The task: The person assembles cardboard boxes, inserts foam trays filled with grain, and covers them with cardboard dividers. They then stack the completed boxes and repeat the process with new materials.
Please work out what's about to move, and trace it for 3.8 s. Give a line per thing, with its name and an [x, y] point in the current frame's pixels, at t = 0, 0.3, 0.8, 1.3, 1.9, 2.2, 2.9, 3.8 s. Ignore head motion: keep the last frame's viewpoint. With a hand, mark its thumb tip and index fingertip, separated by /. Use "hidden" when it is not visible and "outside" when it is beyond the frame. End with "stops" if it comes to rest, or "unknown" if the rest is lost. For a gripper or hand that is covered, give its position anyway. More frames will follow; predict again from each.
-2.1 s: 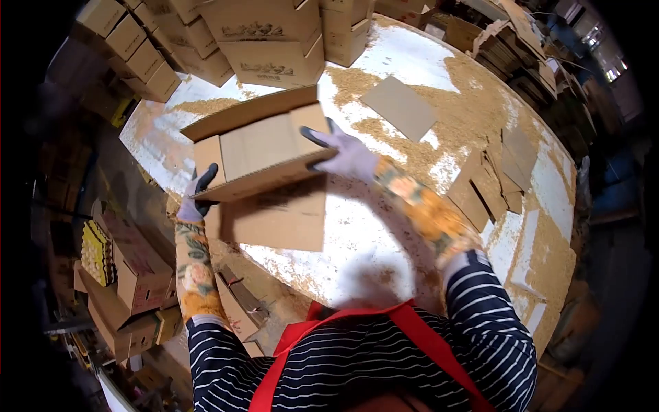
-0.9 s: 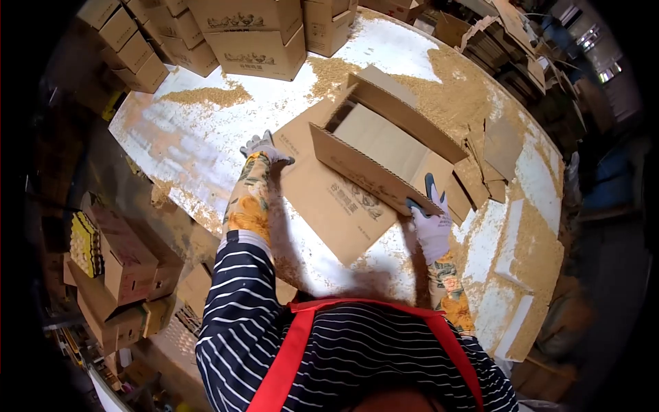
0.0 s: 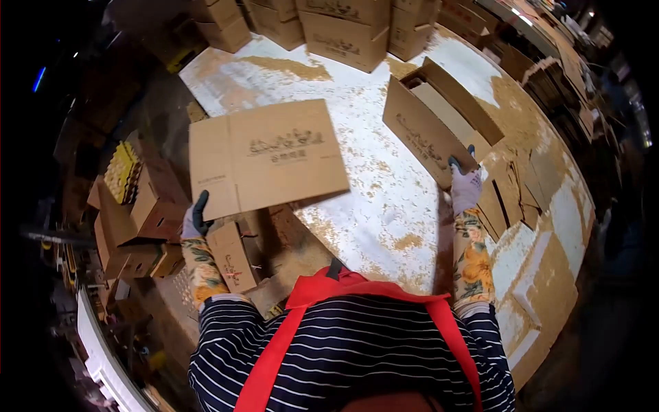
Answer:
printed cardboard box: [268, 157] [298, 214] [324, 272] [325, 275] [338, 253] [324, 259] [354, 245] [456, 244]
left hand: [212, 211]/[206, 192] [248, 266]/[240, 237] [305, 225]/[308, 218] [322, 234]/[340, 202] [328, 241]/[328, 226] [303, 185]/[317, 144] [348, 165]/[314, 136] [395, 182]/[400, 153]
right hand: [451, 162]/[469, 148] [344, 281]/[329, 235] [411, 254]/[410, 237] [402, 285]/[416, 267] [408, 299]/[402, 281] [430, 258]/[421, 216] [428, 261]/[439, 220] [449, 295]/[468, 285]

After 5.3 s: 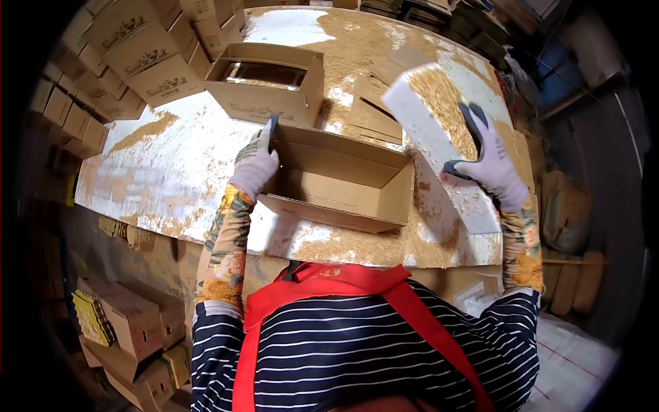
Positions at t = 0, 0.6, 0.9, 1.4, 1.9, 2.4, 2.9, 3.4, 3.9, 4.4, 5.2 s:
printed cardboard box: [338, 180] [321, 203] [315, 200] [340, 173] [327, 182] [332, 180] [339, 172] [318, 200] [341, 173] [341, 185] [341, 185]
foam tray filled with grain: [443, 144] [310, 158] [323, 170] [331, 193] [334, 184] [334, 184] [334, 184] hidden hidden hidden hidden
foam tray filled with grain: hidden hidden hidden [535, 215] [519, 214] [466, 221] [455, 159] [305, 155] [332, 172] [332, 200] [332, 200]
cardboard divider sheet: [376, 111] [376, 111] [376, 111] [376, 111] [376, 111] [376, 111] [376, 111] [376, 111] [376, 111] [381, 99] [391, 104]
left hand: [273, 151]/[270, 116] [261, 146]/[261, 134] [268, 147]/[266, 124] [278, 150]/[272, 118] [270, 145]/[269, 118] [277, 144]/[273, 119] [277, 146]/[271, 116] [259, 136]/[261, 126] [268, 139]/[270, 126] [347, 213]/[339, 202] [286, 144]/[278, 116]
right hand: [450, 167]/[465, 104] [340, 198]/[308, 134] [333, 203]/[305, 157] [317, 179]/[310, 161] [509, 224]/[517, 224] [454, 219]/[486, 204] [459, 178]/[475, 111] [320, 196]/[292, 122] [323, 198]/[310, 160] [402, 106]/[416, 115] [484, 165]/[485, 149]

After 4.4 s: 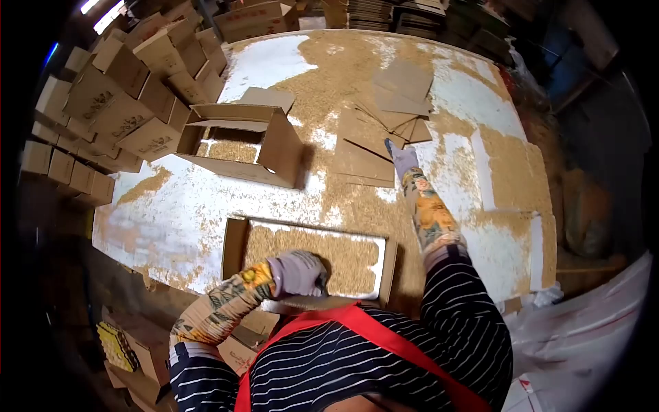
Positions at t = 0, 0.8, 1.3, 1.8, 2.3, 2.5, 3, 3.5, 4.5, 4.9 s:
printed cardboard box: [309, 263] [311, 260] [299, 264] [304, 257] [316, 254] [312, 254] [321, 249] [315, 250] [243, 93] [231, 101]
cardboard divider sheet: [369, 134] [340, 184] [294, 236] [292, 222] [305, 252] [303, 250] [308, 253] [312, 251] [262, 78] [221, 76]
left hand: [315, 294]/[308, 279] [243, 232]/[229, 205] [244, 246]/[238, 219] [225, 232]/[223, 211] [261, 244]/[242, 202] [260, 245]/[247, 206] [260, 246]/[262, 228] [264, 241]/[263, 223] [148, 70]/[164, 71] [170, 114]/[176, 103]
right hand: [388, 145]/[407, 151] [446, 280]/[451, 256] [342, 282]/[335, 270] [345, 261]/[343, 247] [338, 294]/[341, 276] [303, 265]/[305, 233] [294, 272]/[294, 237] [364, 272]/[376, 242] [312, 120]/[314, 111] [282, 98]/[286, 94]

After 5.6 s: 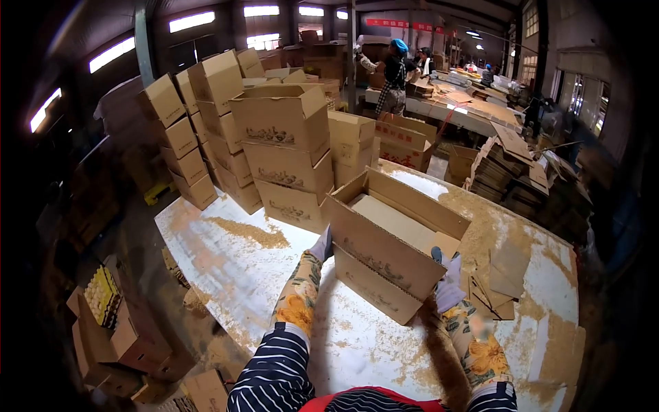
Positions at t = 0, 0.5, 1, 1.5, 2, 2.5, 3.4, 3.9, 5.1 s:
stack of flattened cardboard boxes: [206, 391] [206, 391] [206, 391] [206, 391] [206, 391] [206, 391] [206, 391] [206, 391] [214, 404]
left hand: [333, 218]/[346, 226] [367, 364]/[360, 342] outside/[306, 404] [212, 408]/[207, 400] outside [186, 402]/[190, 404] [124, 297]/[127, 299] [146, 349]/[152, 353] outside
right hand: [436, 249]/[446, 242] [453, 268]/[443, 264] outside/[369, 390] [300, 397]/[306, 378] [230, 342]/[236, 326] [164, 278]/[164, 267] [169, 248]/[175, 236] [183, 253]/[189, 244] [205, 378]/[203, 375]

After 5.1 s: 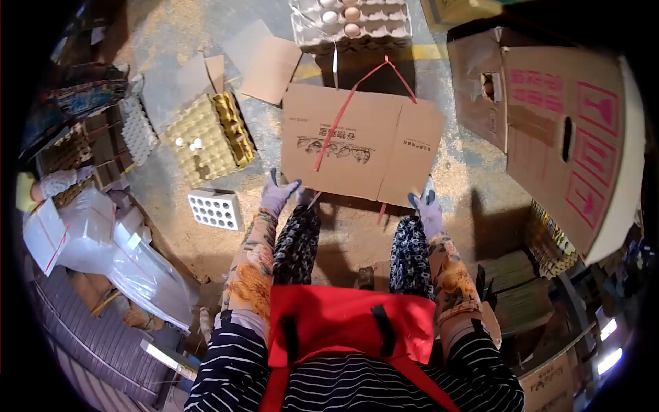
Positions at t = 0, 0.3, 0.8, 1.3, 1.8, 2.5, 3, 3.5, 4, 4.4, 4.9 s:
stack of flattened cardboard boxes: [360, 146] [360, 145] [351, 177] [245, 395] outside outside [180, 395] [174, 373] [167, 380] [160, 399] [175, 387]
red plastic strap: [345, 106] [347, 108] [332, 155] [219, 351] [174, 401] [160, 395] [175, 369] hidden hidden hidden hidden
left hand: [298, 182]/[272, 168] [297, 155]/[297, 153] [277, 195]/[292, 201] outside outside [189, 404]/[187, 397] [203, 403]/[207, 399] [203, 394]/[212, 394] [171, 382]/[176, 377] [169, 387]/[171, 382] [168, 387]/[168, 383]
right hand: [415, 198]/[426, 185] [414, 170]/[418, 164] [456, 193]/[446, 195] [272, 400]/[284, 371] [151, 395]/[157, 388] [185, 411]/[190, 405] [162, 374]/[154, 364] [88, 273]/[87, 269] [141, 353]/[141, 352] [164, 384]/[168, 383] [189, 396]/[190, 392]

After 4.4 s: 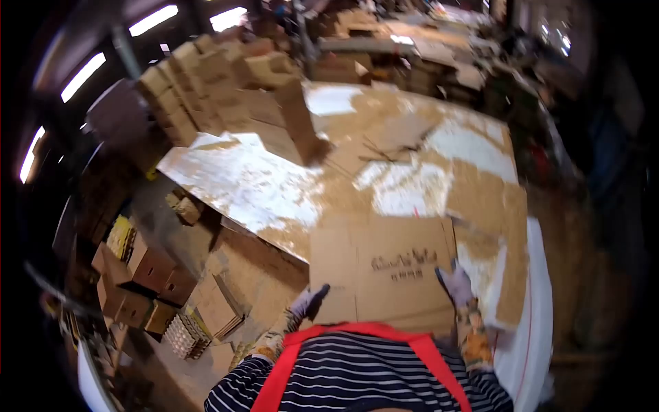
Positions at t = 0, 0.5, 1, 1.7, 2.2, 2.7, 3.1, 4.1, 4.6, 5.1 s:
stack of flattened cardboard boxes: [383, 273] [374, 263] [375, 251] [404, 250] [365, 232] [369, 207] stops
printed cardboard box: hidden hidden hidden hidden [376, 252] [394, 233] [388, 229] [403, 183] [406, 181] [411, 190]
red plastic strap: [416, 212] [416, 212] [436, 197] hidden hidden hidden hidden hidden hidden hidden
left hand: [327, 287]/[325, 290] [299, 293]/[297, 296] [311, 277]/[310, 279] [333, 270]/[328, 270] [321, 256]/[323, 242] [346, 268]/[362, 253] [352, 204]/[366, 197] [374, 142]/[386, 144] [385, 166]/[363, 116] [366, 166]/[360, 171]
right hand: [440, 269]/[449, 258] [431, 213]/[443, 213] [446, 190]/[444, 193] outside [434, 286]/[451, 280] [382, 291]/[395, 263] [421, 230]/[424, 210] [457, 202]/[446, 182] [438, 195]/[446, 167] [475, 205]/[461, 202]

